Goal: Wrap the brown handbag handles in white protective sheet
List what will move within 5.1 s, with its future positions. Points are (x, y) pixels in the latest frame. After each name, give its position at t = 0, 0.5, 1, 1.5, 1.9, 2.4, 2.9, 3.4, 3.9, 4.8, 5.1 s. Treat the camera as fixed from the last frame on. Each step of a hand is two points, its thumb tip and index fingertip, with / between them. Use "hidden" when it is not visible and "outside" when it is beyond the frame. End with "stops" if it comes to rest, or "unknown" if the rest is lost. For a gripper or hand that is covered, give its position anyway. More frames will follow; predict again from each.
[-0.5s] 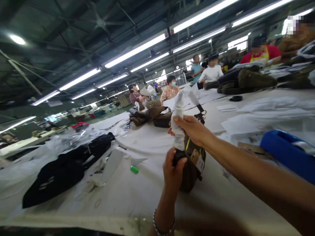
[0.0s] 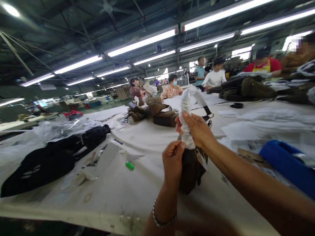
brown handbag with white-wrapped handle: (191, 167) (192, 170) (189, 159) (185, 149) (186, 150) (173, 156) (178, 158) (176, 156) (179, 154) (182, 158) (182, 158)
small white protective sleeve: (270, 184) (270, 184) (270, 184) (270, 184) (270, 184) (270, 184) (266, 180) (272, 177) (265, 162) (177, 142) (172, 142)
left hand: (184, 144)/(186, 145) (188, 142)/(191, 144) (167, 143)/(173, 150) (149, 138)/(155, 138) (160, 147)/(155, 143) (162, 149)/(148, 138) (170, 152)/(165, 139) (166, 146)/(162, 136) (162, 145)/(160, 136) (161, 144)/(160, 140) (161, 145)/(160, 141)
right hand: (184, 113)/(178, 121) (184, 112)/(179, 120) (190, 86)/(185, 92) (170, 163)/(168, 150) (170, 167)/(168, 151) (215, 163)/(212, 155) (266, 181)/(265, 178) (268, 176)/(266, 175) (270, 166)/(267, 160) (180, 142)/(176, 141) (176, 142)/(174, 142)

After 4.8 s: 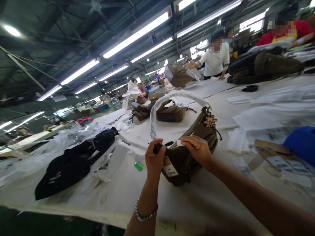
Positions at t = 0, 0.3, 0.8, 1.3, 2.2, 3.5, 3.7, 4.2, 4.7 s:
brown handbag with white-wrapped handle: (190, 156) (187, 155) (187, 154) (193, 146) (198, 148) (216, 155) stops
small white protective sleeve: (180, 142) (174, 142) (170, 142) (163, 146) (172, 164) (175, 180) (178, 177) (177, 174) (181, 180)
left hand: (163, 146)/(161, 141) (163, 146)/(162, 142) (164, 147)/(163, 142) (165, 153)/(165, 142) (166, 156)/(168, 156) (168, 173)/(170, 173) (173, 178)/(172, 175) (178, 180)/(177, 171) (175, 172)/(176, 171)
right hand: (184, 142)/(180, 141) (180, 142)/(177, 142) (176, 142)/(173, 141) (171, 144)/(167, 141) (176, 153)/(172, 163) (172, 173)/(173, 174) (173, 173)/(177, 174) (171, 168)/(173, 173) (173, 167)/(173, 171)

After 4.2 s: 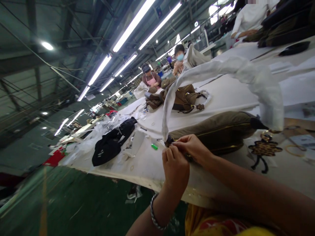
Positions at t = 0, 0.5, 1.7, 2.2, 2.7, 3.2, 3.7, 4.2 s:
brown handbag with white-wrapped handle: (217, 133) (218, 133) hidden hidden (204, 136) (204, 138) (202, 138) (200, 139)
small white protective sleeve: (173, 146) (177, 150) hidden hidden (168, 133) (166, 134) (164, 136) (163, 137)
piece of clear tape: hidden hidden outside hidden (262, 151) (162, 135) (164, 133) (163, 137)
left hand: (179, 153)/(179, 147) (176, 146)/(179, 147) unknown
right hand: (172, 143)/(175, 148) (174, 143)/(175, 146) outside unknown

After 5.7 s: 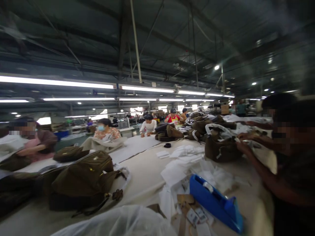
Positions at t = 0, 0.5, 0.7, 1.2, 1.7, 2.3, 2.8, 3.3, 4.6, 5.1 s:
brown handbag with white-wrapped handle: hidden hidden hidden outside outside outside (117, 235) outside outside outside

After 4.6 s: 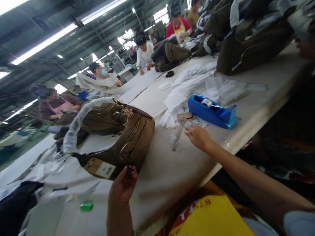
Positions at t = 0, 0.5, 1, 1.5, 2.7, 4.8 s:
brown handbag with white-wrapped handle: (125, 146) (126, 149) (122, 151) (123, 151) (120, 148) hidden
small white protective sleeve: hidden (198, 125) (200, 124) (147, 168) (134, 165) hidden
left hand: (127, 169)/(129, 168) (133, 168)/(131, 166) (132, 167)/(130, 166) (131, 164)/(130, 167) (123, 170)/(125, 163) unknown
right hand: (187, 133)/(185, 132) (197, 130)/(196, 128) (196, 125)/(196, 125) (147, 171)/(149, 173) (129, 170)/(133, 170) (129, 175)/(133, 162)

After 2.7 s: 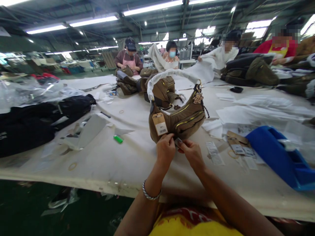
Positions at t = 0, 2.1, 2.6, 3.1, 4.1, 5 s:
brown handbag with white-wrapped handle: (180, 121) hidden hidden (182, 126) (181, 126) (170, 129)
small white protective sleeve: (178, 142) hidden hidden (176, 148) (171, 151) (172, 146)
right hand: (178, 142)/(176, 144) (169, 145)/(174, 138) unknown

